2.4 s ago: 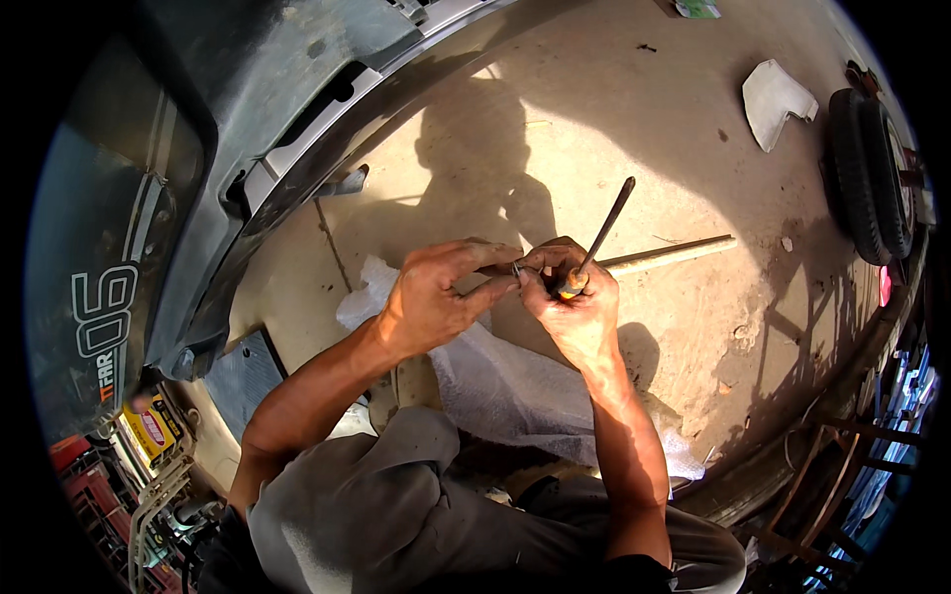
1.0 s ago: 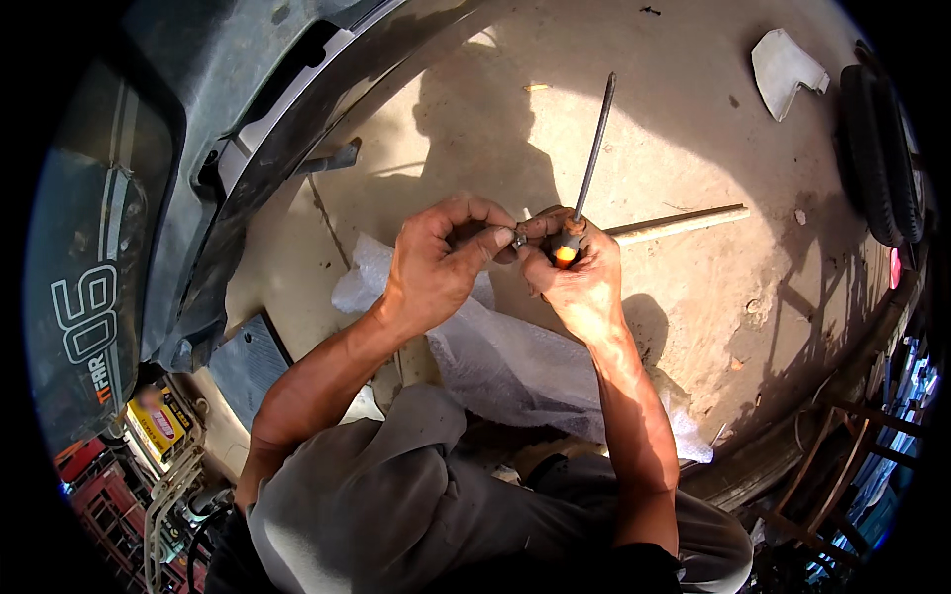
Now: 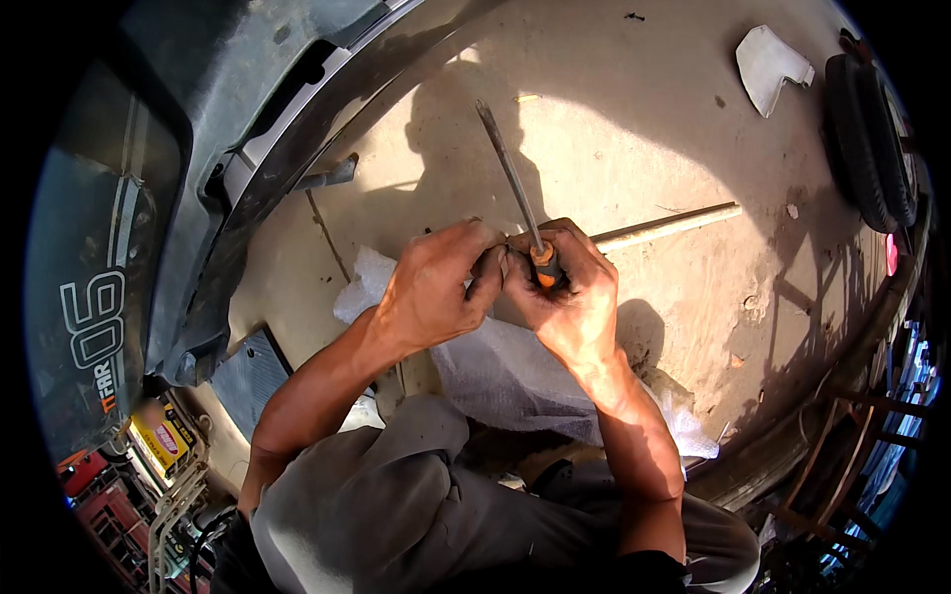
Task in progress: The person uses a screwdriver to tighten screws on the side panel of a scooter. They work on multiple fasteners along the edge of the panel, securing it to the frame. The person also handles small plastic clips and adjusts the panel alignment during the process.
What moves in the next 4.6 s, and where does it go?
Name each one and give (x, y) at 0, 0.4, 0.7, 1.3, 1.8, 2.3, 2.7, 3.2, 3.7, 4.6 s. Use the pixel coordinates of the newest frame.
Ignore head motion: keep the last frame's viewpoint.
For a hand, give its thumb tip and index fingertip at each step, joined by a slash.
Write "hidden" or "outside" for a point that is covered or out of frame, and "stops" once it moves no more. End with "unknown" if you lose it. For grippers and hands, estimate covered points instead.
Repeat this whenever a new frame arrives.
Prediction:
orange-handled screwdriver: (530, 223) (550, 208) (516, 223) (533, 205) (498, 235) (509, 212) (556, 174) (541, 170) (534, 179) (559, 196)
small metal clip: (504, 245) (515, 251) (513, 245) (513, 238) (514, 231) (515, 223) (515, 244) (516, 245) (512, 247) (512, 255)
left hand: (493, 255)/(498, 245) (501, 250)/(504, 260) (498, 251)/(503, 249) (499, 249)/(505, 239) (493, 238)/(502, 230) (498, 218)/(507, 208) (500, 239)/(507, 225) (501, 243)/(504, 223) (505, 246)/(498, 226) (499, 263)/(505, 238)
right hand: (516, 259)/(525, 247) (533, 263)/(535, 247) (529, 253)/(533, 241) (524, 244)/(529, 228) (517, 252)/(520, 239) (518, 240)/(523, 217) (525, 227)/(524, 217) (516, 256)/(525, 235) (514, 272)/(522, 240) (517, 265)/(531, 241)

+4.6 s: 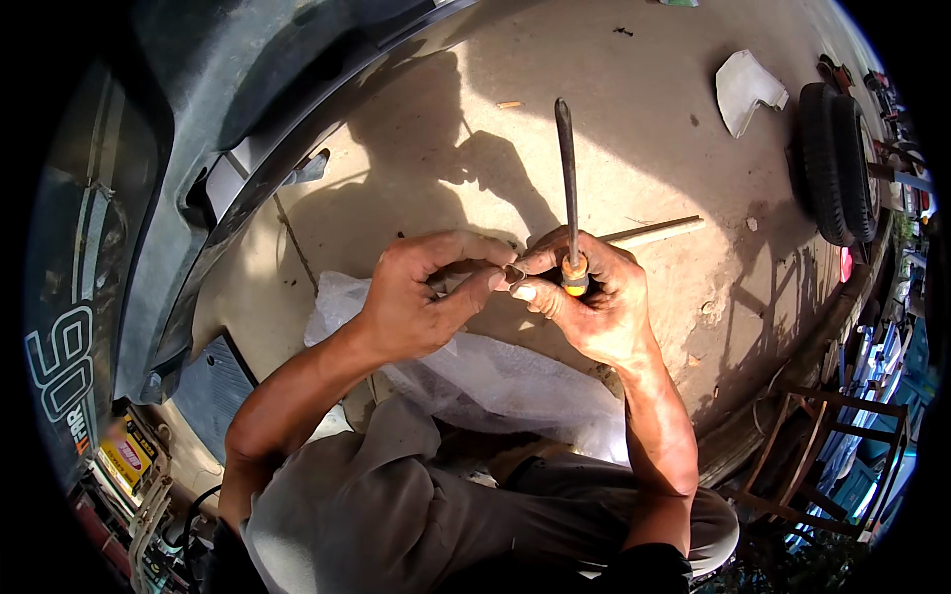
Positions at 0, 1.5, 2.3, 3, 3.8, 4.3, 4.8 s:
orange-handled screwdriver: (572, 226) (628, 229) (636, 243) (555, 209) (597, 209) stops
small metal clip: (513, 275) (524, 261) (525, 251) (498, 238) (502, 228) (575, 206) (551, 82)
grey plastic scooter trim panel: (223, 89) (223, 89) (223, 89) (223, 89) (223, 89) (223, 89) (320, 1)
left hand: (498, 282)/(505, 257) (508, 281)/(510, 247) (508, 267)/(511, 236) (479, 250)/(492, 221) (484, 242)/(495, 216) (507, 194)/(489, 108) (308, 67)/outside
right hand: (520, 286)/(532, 262) (524, 270)/(534, 252) (531, 270)/(546, 247) (511, 257)/(522, 221) (580, 229)/(583, 182) (585, 217)/(607, 183) (553, 98)/(543, 75)

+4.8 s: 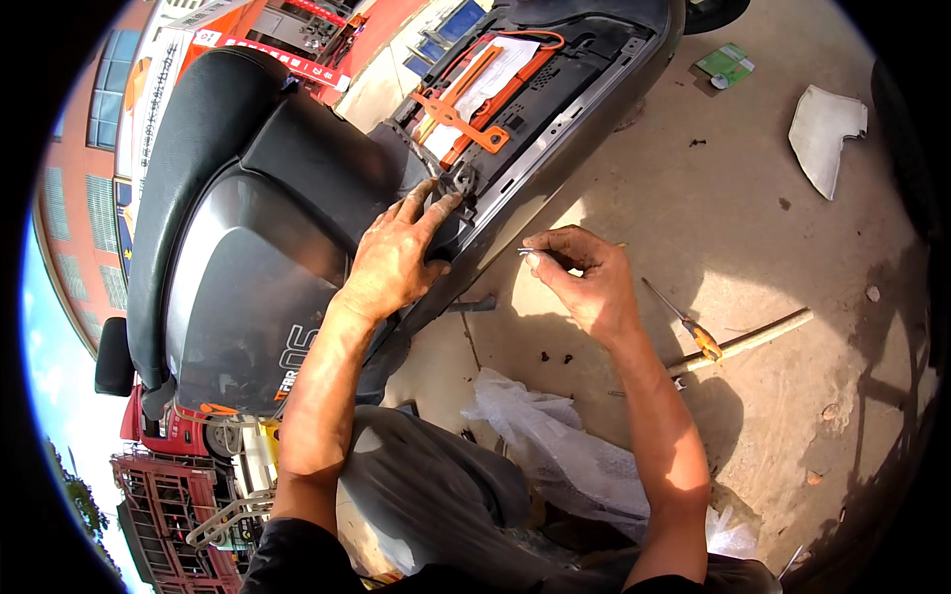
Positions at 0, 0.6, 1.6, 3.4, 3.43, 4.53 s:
orange-handled screwdriver: (688, 324) (688, 324) (688, 324) (688, 324) (688, 324) (520, 271)
small metal clip: (526, 252) (488, 203) (478, 195) (466, 199) stops
left hand: (432, 259)/(454, 199) (417, 240)/(414, 182) (426, 237)/(412, 185) (419, 235)/(407, 191) stops
right hand: (536, 259)/(531, 247) (500, 211)/(498, 192) (496, 188)/(508, 171) (589, 202)/(589, 185) (621, 220)/(625, 205) (544, 302)/(538, 261)

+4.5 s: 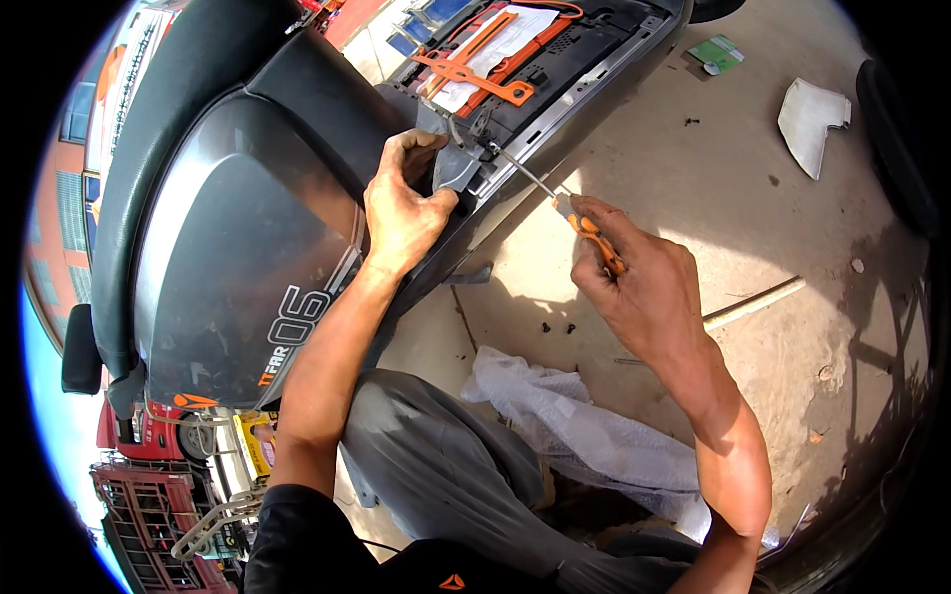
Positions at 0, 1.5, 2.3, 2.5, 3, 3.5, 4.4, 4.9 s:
orange-handled screwdriver: (568, 211) (555, 204) (607, 187) (637, 191) (613, 203) (578, 316) (546, 352) (543, 339)
left hand: (442, 189)/(432, 141) (441, 190)/(432, 143) (450, 205)/(462, 159) (450, 207)/(463, 160) (442, 217)/(443, 157) (363, 312)/(357, 295) (412, 388)/(417, 371) (346, 402)/(344, 391)
right hand: (590, 245)/(583, 203) (572, 246)/(572, 202) (655, 222)/(633, 196) (659, 242)/(630, 211) (622, 260)/(603, 233) (612, 333)/(599, 321) (600, 338)/(584, 326) (577, 337)/(567, 328)

